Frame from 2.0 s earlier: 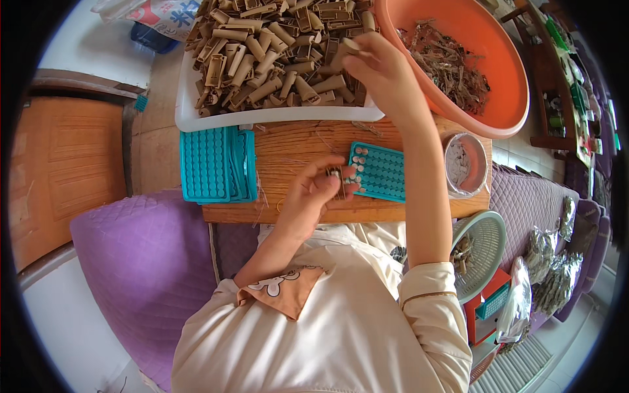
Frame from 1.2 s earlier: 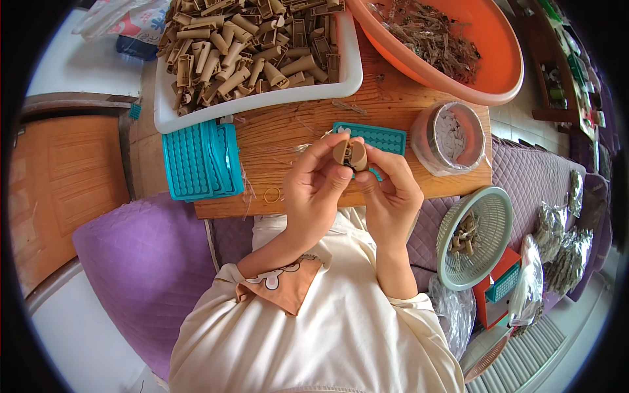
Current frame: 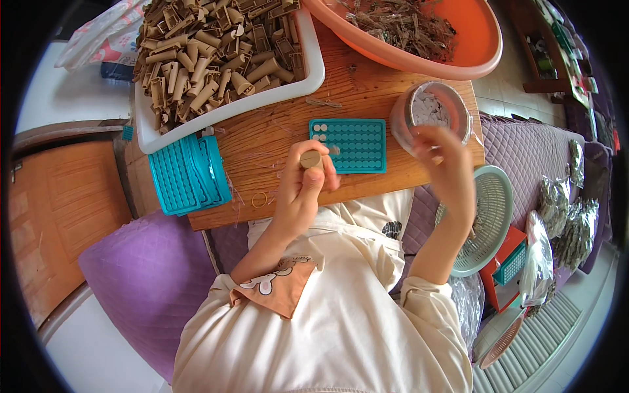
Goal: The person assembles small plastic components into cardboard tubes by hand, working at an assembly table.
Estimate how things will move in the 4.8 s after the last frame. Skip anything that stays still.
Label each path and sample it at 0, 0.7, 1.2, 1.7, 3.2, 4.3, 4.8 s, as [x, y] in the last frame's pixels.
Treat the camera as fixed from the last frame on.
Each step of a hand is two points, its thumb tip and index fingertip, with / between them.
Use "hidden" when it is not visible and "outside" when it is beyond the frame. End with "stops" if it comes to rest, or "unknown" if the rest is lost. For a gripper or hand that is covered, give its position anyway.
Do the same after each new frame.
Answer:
tan half-tube shell with electronics: [310, 156] [328, 164] [326, 161] [337, 175] [347, 198] [359, 173] [377, 203]
tan half-tube cover: [312, 162] [333, 168] [328, 166] [342, 175] [351, 197] [363, 174] [381, 205]
small white plastic tab: hidden hidden [445, 116] hidden [363, 190] hidden hidden
left hand: [319, 170]/[327, 152] [328, 171]/[343, 159] [323, 167]/[341, 159] [320, 161]/[348, 156] [338, 184]/[362, 172] [360, 181]/[362, 162] [382, 217]/[361, 196]
right hand: [416, 149]/[417, 133] [440, 112]/[437, 108] [450, 116]/[448, 113] [454, 134]/[443, 124] [371, 187]/[374, 189] [366, 177]/[375, 171] [382, 204]/[386, 188]

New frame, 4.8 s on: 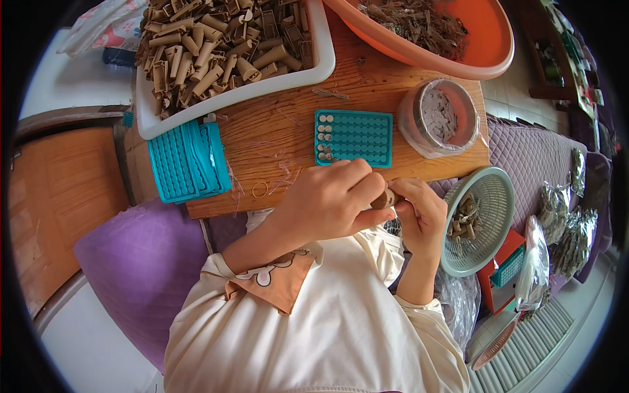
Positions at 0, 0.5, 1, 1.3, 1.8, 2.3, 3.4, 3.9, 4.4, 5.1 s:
tan half-tube shell: hidden hidden hidden hidden hidden [318, 86] [341, 145] [339, 139] [326, 135] [338, 146]
small LED circuit with clear strip: [331, 93] [331, 93] hidden hidden hidden [317, 107] [343, 151] [342, 141] [333, 144] [339, 148]
left hand: [387, 213]/[368, 191] [408, 204]/[381, 186] [361, 72]/[361, 58] [364, 82]/[366, 76] [346, 115]/[349, 104] [317, 115]/[307, 97] [338, 158]/[353, 127] [344, 148]/[346, 119] [321, 129]/[324, 115] [337, 149]/[343, 129]
right hand: [388, 200]/[393, 184] [394, 197]/[397, 181] [502, 224]/[510, 220] [439, 123]/[442, 101] [269, 13]/[264, 8] [335, 93]/[333, 89] [349, 154]/[335, 156] [345, 148]/[343, 142] [350, 152]/[358, 145] [354, 162]/[358, 136]

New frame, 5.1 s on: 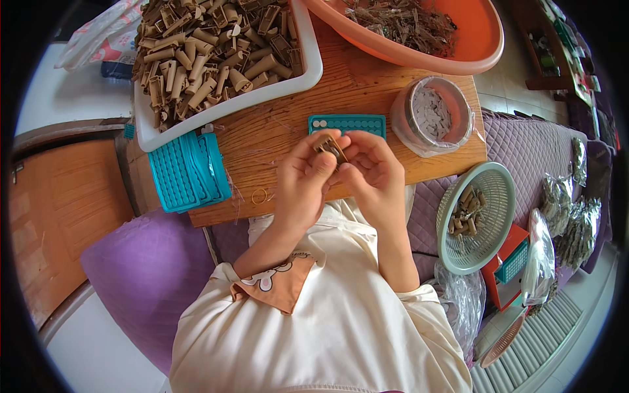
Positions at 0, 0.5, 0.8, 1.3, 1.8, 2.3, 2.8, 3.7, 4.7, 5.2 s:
tan half-tube shell: [330, 150] [311, 162] [305, 166] [276, 164] [286, 169] [302, 179] [298, 180] [298, 176] [315, 180] [319, 183]
small LED circuit with clear strip: [332, 152] [312, 164] [306, 168] [278, 167] [287, 171] [301, 176] [298, 177] [299, 173] [315, 182] [320, 184]
left hand: [328, 154]/[335, 133] [309, 159]/[315, 137] [301, 164]/[309, 141] [270, 160]/[277, 140] [282, 166]/[286, 145] [301, 177]/[308, 159] [298, 176]/[305, 164] [299, 171]/[307, 160] [317, 191]/[319, 168] [321, 194]/[323, 170]
right hand: [347, 165]/[350, 139] [418, 214]/[401, 174] outside outside [337, 167]/[338, 154] [313, 178]/[312, 171] [332, 125]/[328, 117] [330, 133]/[329, 123] [330, 182]/[330, 180] [327, 188]/[330, 185]

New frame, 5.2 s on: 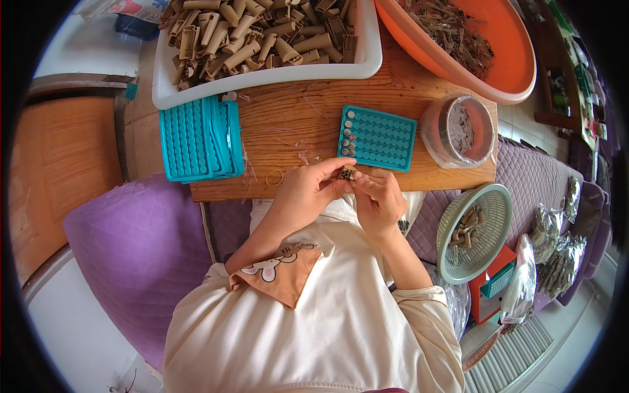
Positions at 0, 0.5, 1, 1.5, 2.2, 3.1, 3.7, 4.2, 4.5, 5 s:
tan half-tube shell: [347, 174] [350, 183] [324, 160] [311, 161] [312, 160] [320, 128] [355, 140] [358, 141] [357, 143] [335, 132]
tan half-tube cover: hidden hidden hidden hidden [246, 18] [394, 66] [368, 140] [360, 148] [357, 150] [340, 135]
small LED circuit with clear strip: [347, 176] [350, 184] [324, 161] [311, 162] [312, 161] [323, 132] [360, 148] hidden hidden hidden
left hand: [346, 185]/[351, 162] [352, 193]/[357, 176] [326, 167]/[338, 151] [313, 167]/[323, 152] [312, 168]/[322, 152] [305, 125]/[313, 99] [362, 157]/[360, 121] [374, 158]/[371, 128] [361, 158]/[373, 140] [329, 126]/[350, 117]
right hand: [353, 180]/[360, 178] [353, 193]/[354, 165] [376, 57]/[374, 74] outside/[280, 8] [246, 31]/[244, 13] [404, 78]/[411, 65] [367, 159]/[371, 137] [354, 161]/[366, 146] [339, 171]/[349, 151] [487, 176]/[490, 173]

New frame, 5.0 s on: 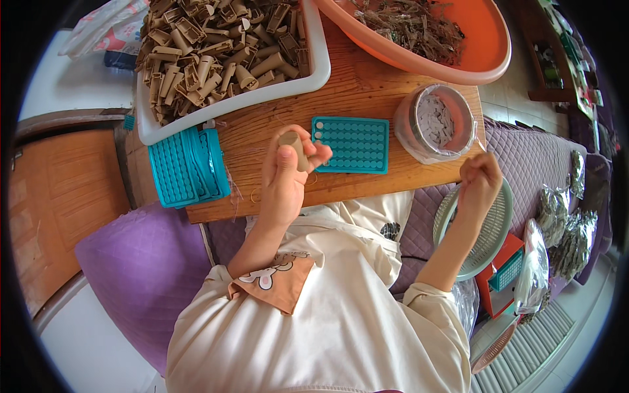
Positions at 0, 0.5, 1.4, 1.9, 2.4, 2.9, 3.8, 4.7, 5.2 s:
tan half-tube shell: [291, 149] [320, 161] [323, 157] [329, 167] [338, 169] [350, 164] hidden hidden hidden
tan half-tube cover: [296, 151] [323, 165] [327, 157] [332, 166] [341, 169] [353, 166] hidden hidden hidden
small white plastic tab: hidden hidden [368, 144] [335, 153] hidden hidden hidden hidden hidden
left hand: [281, 145]/[306, 131] [304, 151]/[337, 150] [305, 144]/[338, 139] [305, 149]/[335, 141] [328, 152]/[345, 144] [342, 150]/[357, 144] [234, 103]/[253, 140] [268, 28]/[260, 22] [281, 23]/[271, 13]
right hand: [471, 166]/[473, 162] [447, 122]/[449, 116] [383, 144]/[376, 135] [349, 152]/[349, 146] [355, 157]/[349, 147] [361, 155]/[357, 146] [523, 152]/[516, 157] [393, 28]/[390, 27] outside

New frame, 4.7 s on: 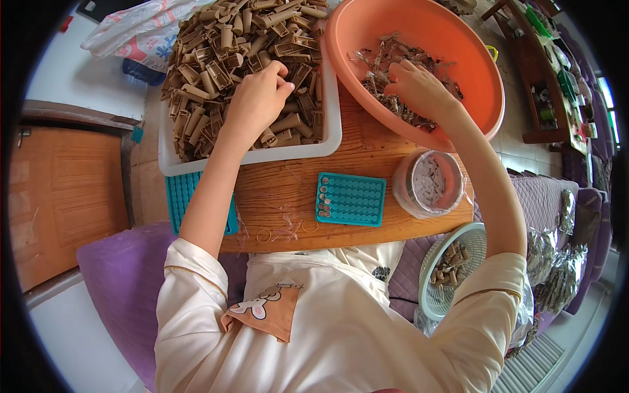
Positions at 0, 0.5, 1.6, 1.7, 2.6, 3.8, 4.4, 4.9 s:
tan half-tube shell: hidden [296, 72] [328, 229] [330, 221] [338, 227] [341, 226] [329, 215] [324, 233]
small LED circuit with clear strip: hidden [430, 56] [342, 229] [345, 230] [339, 232] [341, 229] [328, 214] [324, 236]
left hand: [289, 85]/[283, 76] [302, 81]/[294, 68] [310, 218]/[343, 201] [324, 229]/[343, 201] [335, 241]/[347, 203] [342, 230]/[349, 211] [313, 208]/[336, 200] [327, 238]/[331, 226]
right hand: [399, 92]/[397, 90] [422, 56]/[423, 52] [345, 236]/[351, 237] [346, 237]/[355, 238] [344, 253]/[344, 238] [358, 238]/[363, 238] [355, 232]/[358, 217] [326, 236]/[335, 222]

